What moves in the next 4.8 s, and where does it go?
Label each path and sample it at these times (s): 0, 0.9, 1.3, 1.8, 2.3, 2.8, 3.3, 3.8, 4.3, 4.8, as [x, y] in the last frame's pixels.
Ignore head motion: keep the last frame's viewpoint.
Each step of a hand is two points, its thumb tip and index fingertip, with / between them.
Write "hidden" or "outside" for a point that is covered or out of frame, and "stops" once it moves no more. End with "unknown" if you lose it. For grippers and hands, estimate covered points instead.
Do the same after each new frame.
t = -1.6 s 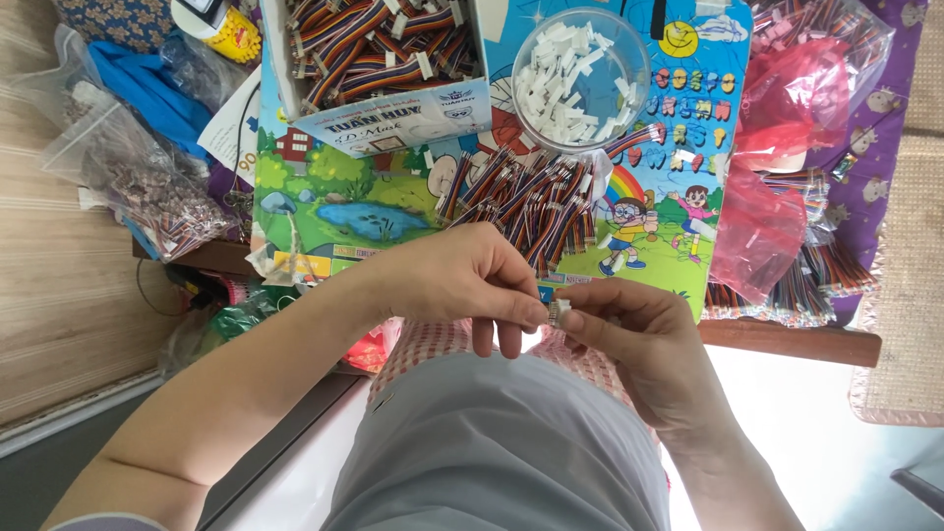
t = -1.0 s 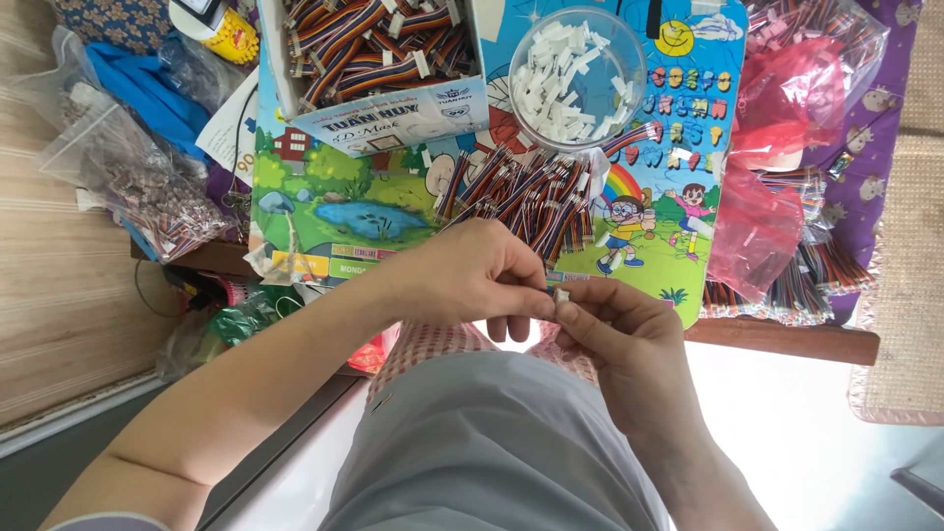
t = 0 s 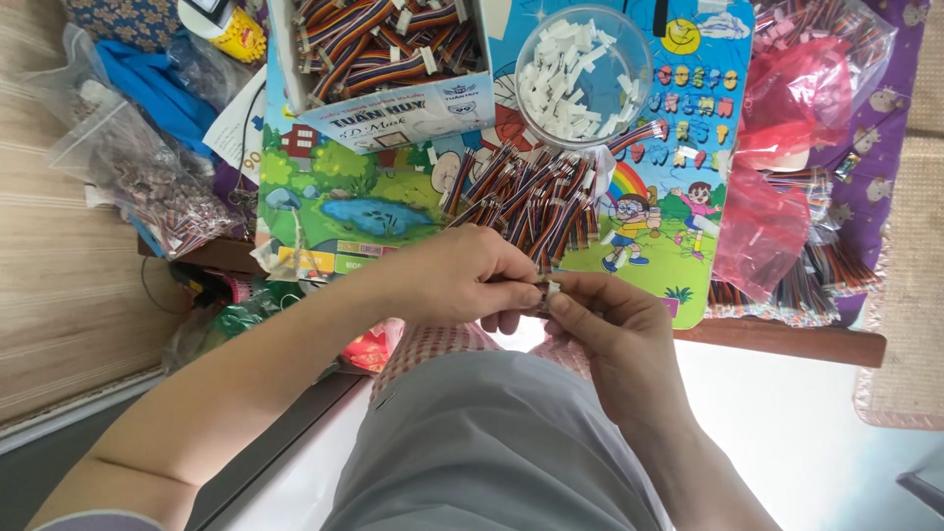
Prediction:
multicolored ribbon cable: hidden [550, 234] [562, 246] [550, 259] [542, 305] [535, 297] [534, 319] [520, 326] [543, 320] [543, 315]
small white plastic connector: hidden hidden hidden hidden hidden [585, 294] [580, 312] [583, 315] [578, 317] [565, 319]
left hand: [531, 301]/[528, 327] [547, 240]/[529, 253] [567, 246]/[551, 250] [565, 223]/[583, 231] [584, 292]/[597, 295] [563, 312]/[573, 322] [557, 332]/[558, 352] [559, 328]/[550, 346] [559, 336]/[548, 346] [548, 333]/[562, 338]
right hand: [547, 299]/[550, 279] [580, 278]/[576, 263] [555, 270]/[545, 267] [549, 307]/[540, 301] [604, 255]/[589, 255] [597, 316]/[605, 219] [591, 327]/[581, 296] [596, 334]/[584, 300] [592, 334]/[585, 303] [562, 329]/[563, 309]

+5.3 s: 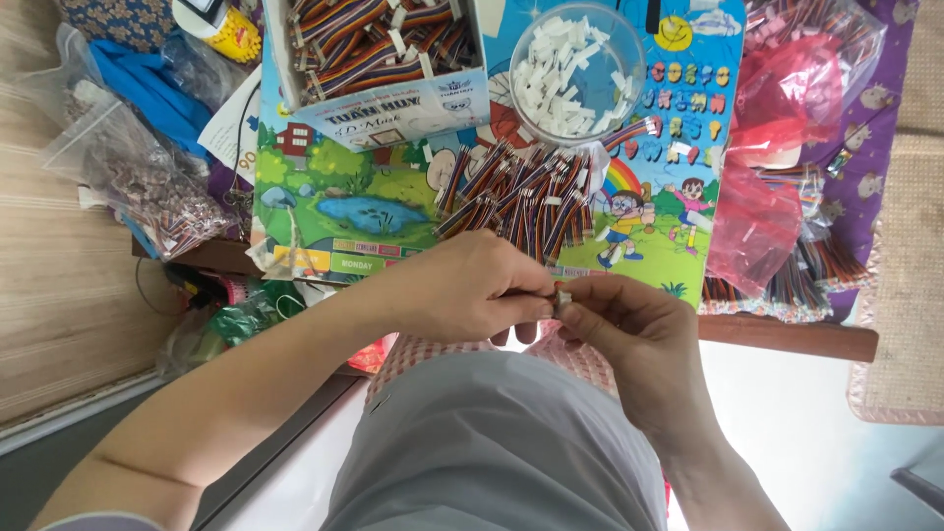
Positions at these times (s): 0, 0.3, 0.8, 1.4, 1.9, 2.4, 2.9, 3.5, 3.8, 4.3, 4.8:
multicolored ribbon cable: [531, 296] [529, 293] [523, 282] [530, 288] [525, 288] [511, 259] [466, 134] hidden hidden hidden hidden
small white plastic connector: [563, 299] [549, 297] [559, 283] [561, 284] [538, 285] [536, 260] [493, 133] hidden hidden hidden hidden
multicolored ribbon cable: hidden hidden hidden hidden hidden hidden hidden hidden [445, 142] [447, 179] [457, 201]
handful of white plastic connectors: hidden hidden hidden hidden hidden hidden hidden hidden [542, 75] [575, 72] [593, 79]
left hand: [546, 310]/[540, 335] [531, 301]/[499, 320] [527, 252]/[527, 277] [541, 265]/[524, 274] [536, 257]/[522, 271] [515, 251]/[502, 268] [474, 132]/[472, 154] [402, 56]/[397, 30] [418, 114]/[426, 109] [463, 234]/[450, 235] [456, 213]/[454, 189]
right hand: [557, 310]/[564, 288] [547, 312]/[546, 292] [559, 293]/[559, 274] [563, 292]/[562, 271] [534, 295]/[530, 280] [537, 268]/[536, 253] [539, 172]/[536, 165] [516, 81]/[533, 74] [518, 86]/[539, 97] outside/[582, 29] [592, 26]/[572, 41]

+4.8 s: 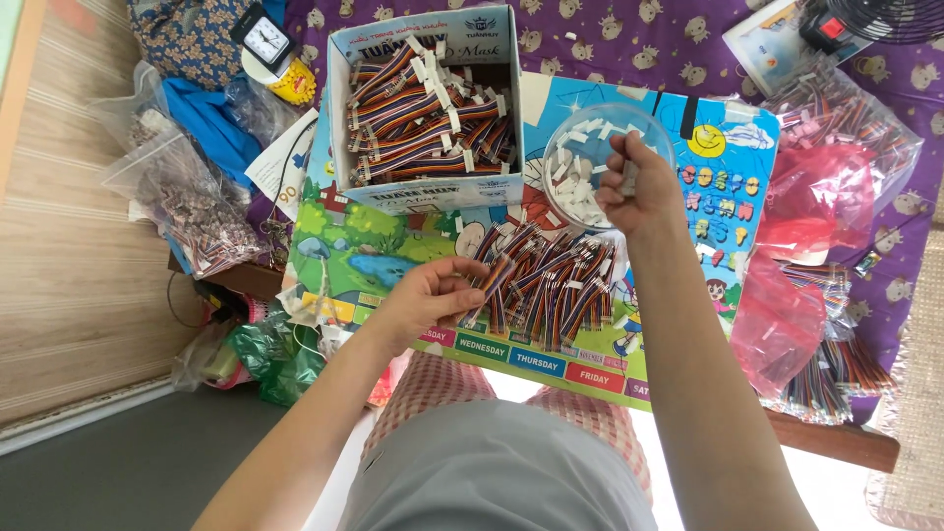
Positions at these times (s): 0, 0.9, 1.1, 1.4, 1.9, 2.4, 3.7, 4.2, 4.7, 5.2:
multicolored ribbon cable: [488, 288] [529, 346] [556, 423] [532, 426] [540, 406] [527, 420] [516, 436] [538, 419] [545, 394] [543, 391]
handful of white plastic connectors: [628, 177] hidden hidden hidden [614, 410] hidden hidden hidden [617, 417] [629, 409]
small white plastic connector: hidden hidden hidden hidden [574, 387] [565, 410] [561, 413] [560, 413] [566, 388] [577, 381]
left hand: [485, 297]/[486, 271] [555, 328]/[577, 328] [581, 421]/[594, 418] [583, 399]/[586, 401] [559, 425]/[570, 424] [552, 442]/[559, 446] [539, 439]/[549, 444] [537, 435]/[549, 434] [552, 410]/[557, 420] [557, 375]/[562, 394]
right hand: [632, 131]/[612, 141] [597, 357]/[579, 357] [589, 367]/[562, 370] [583, 360]/[570, 354] [589, 384]/[572, 351] [570, 422]/[562, 389] [569, 427]/[565, 398] [563, 425]/[564, 403] [558, 401]/[566, 380] [572, 390]/[580, 372]

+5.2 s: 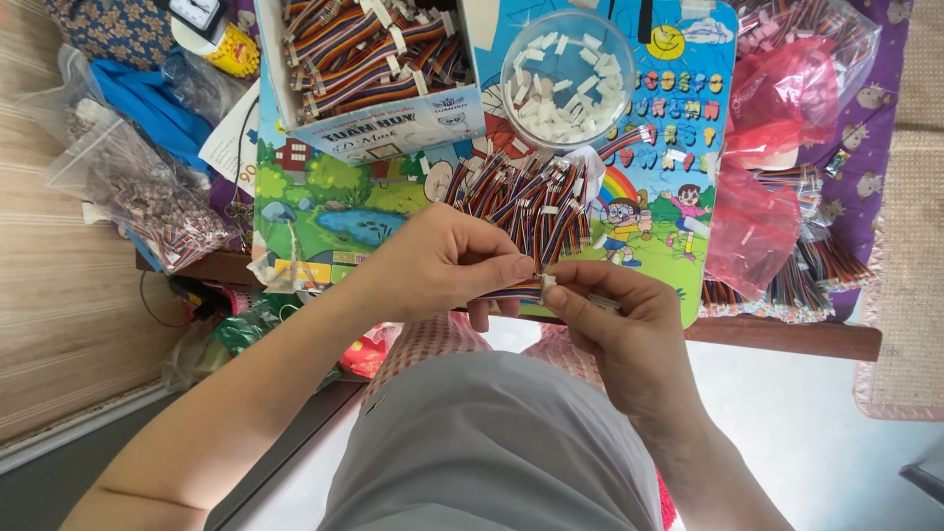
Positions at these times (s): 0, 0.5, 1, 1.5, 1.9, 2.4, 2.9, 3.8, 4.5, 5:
multicolored ribbon cable: [512, 291] [515, 287] [515, 289] [505, 252] hidden hidden hidden hidden hidden hidden
handful of white plastic connectors: [603, 302] [603, 304] [604, 298] hidden hidden hidden hidden [583, 311] hidden hidden
small white plastic connector: [549, 285] [547, 285] [551, 275] [536, 264] hidden hidden hidden hidden hidden hidden
multicolored ribbon cable: hidden hidden hidden hidden [555, 239] [546, 257] [538, 247] [530, 314] [529, 282] [532, 292]
left hand: [523, 269]/[531, 289] [521, 290]/[530, 299] [532, 274]/[543, 289] [525, 243]/[533, 250] [433, 74]/[430, 37] [555, 254]/[566, 257] [553, 237]/[567, 236] [560, 295]/[559, 316] [551, 280]/[555, 272] [561, 298]/[565, 293]
right hand: [544, 294]/[551, 276] [544, 295]/[549, 277] [549, 287]/[552, 270] [542, 273]/[547, 259] [539, 251]/[560, 258] [548, 275]/[541, 287] [550, 295]/[537, 299] [565, 262]/[554, 250] [567, 257]/[556, 254] [570, 275]/[561, 271]

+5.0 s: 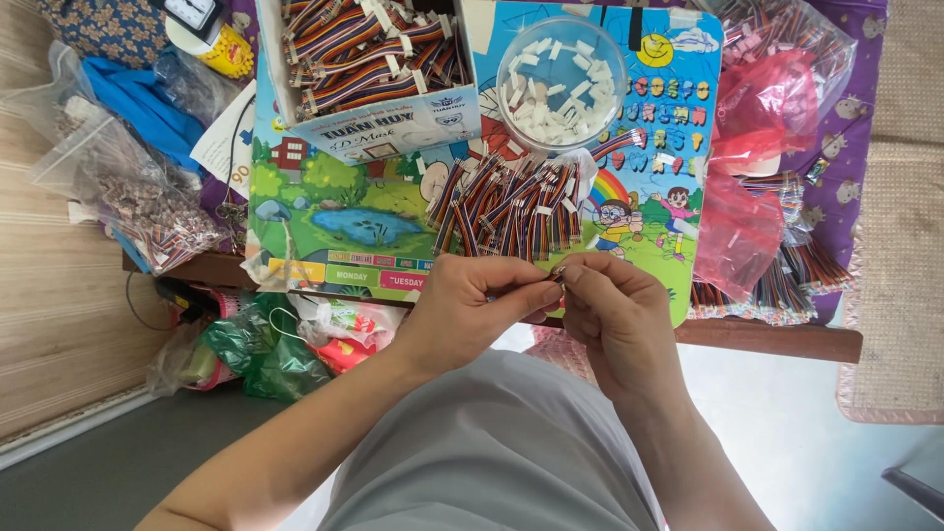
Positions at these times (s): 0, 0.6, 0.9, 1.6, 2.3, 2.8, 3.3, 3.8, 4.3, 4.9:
multicolored ribbon cable: [531, 289] [502, 318] [499, 313] [501, 311] [511, 331] [480, 328] [482, 335] [472, 327] [477, 322] [476, 319]
left hand: [560, 293]/[563, 289] [539, 295]/[549, 300] [524, 297]/[535, 295] [534, 331]/[544, 331] [537, 348]/[550, 350] [522, 335]/[522, 341] [527, 339]/[531, 340] [520, 334]/[529, 334] [529, 327]/[533, 329] [525, 323]/[534, 325]
right hand: [567, 273]/[559, 269] [577, 264]/[544, 255] [559, 299]/[547, 270] [545, 340]/[526, 316] [544, 332]/[533, 312] [561, 329]/[549, 310] [559, 333]/[545, 312] [551, 330]/[546, 310] [553, 322]/[546, 296] [551, 319]/[542, 297]

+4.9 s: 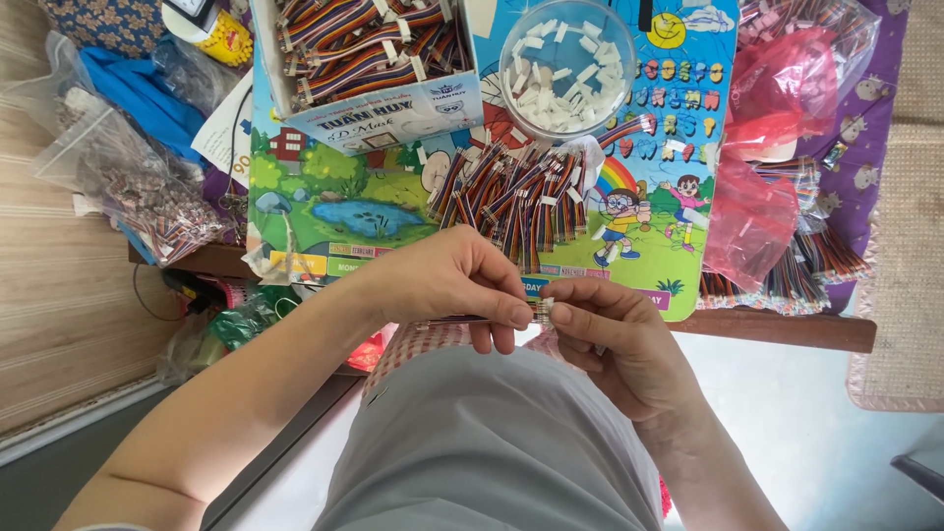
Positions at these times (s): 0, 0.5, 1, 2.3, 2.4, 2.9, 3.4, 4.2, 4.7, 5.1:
handful of white plastic connectors: hidden [601, 343] [594, 349] hidden hidden hidden hidden [607, 325] [605, 323] [605, 316]
multicolored ribbon cable: [475, 317] [476, 316] [512, 310] [504, 322] [502, 323] [495, 342] [479, 333] [478, 322] [532, 307] [531, 294]
small white plastic connector: [547, 310] [566, 311] [568, 328] [569, 326] [570, 305] [553, 319] [553, 322] [554, 315] [554, 305] [555, 290]
left hand: [526, 322]/[535, 323] [524, 322]/[534, 320] [535, 313]/[545, 306] [536, 321]/[547, 320] [533, 315]/[544, 315] [533, 345]/[544, 345] [530, 340]/[538, 343] [533, 328]/[545, 327] [534, 310]/[546, 321] [533, 295]/[537, 323]
right hand: [554, 316]/[544, 292] [562, 303]/[550, 281] [564, 307]/[546, 301] [569, 296]/[552, 290] [580, 286]/[562, 275] [560, 332]/[550, 312] [570, 338]/[557, 310] [553, 323]/[550, 299] [550, 316]/[558, 297] [550, 301]/[556, 284]

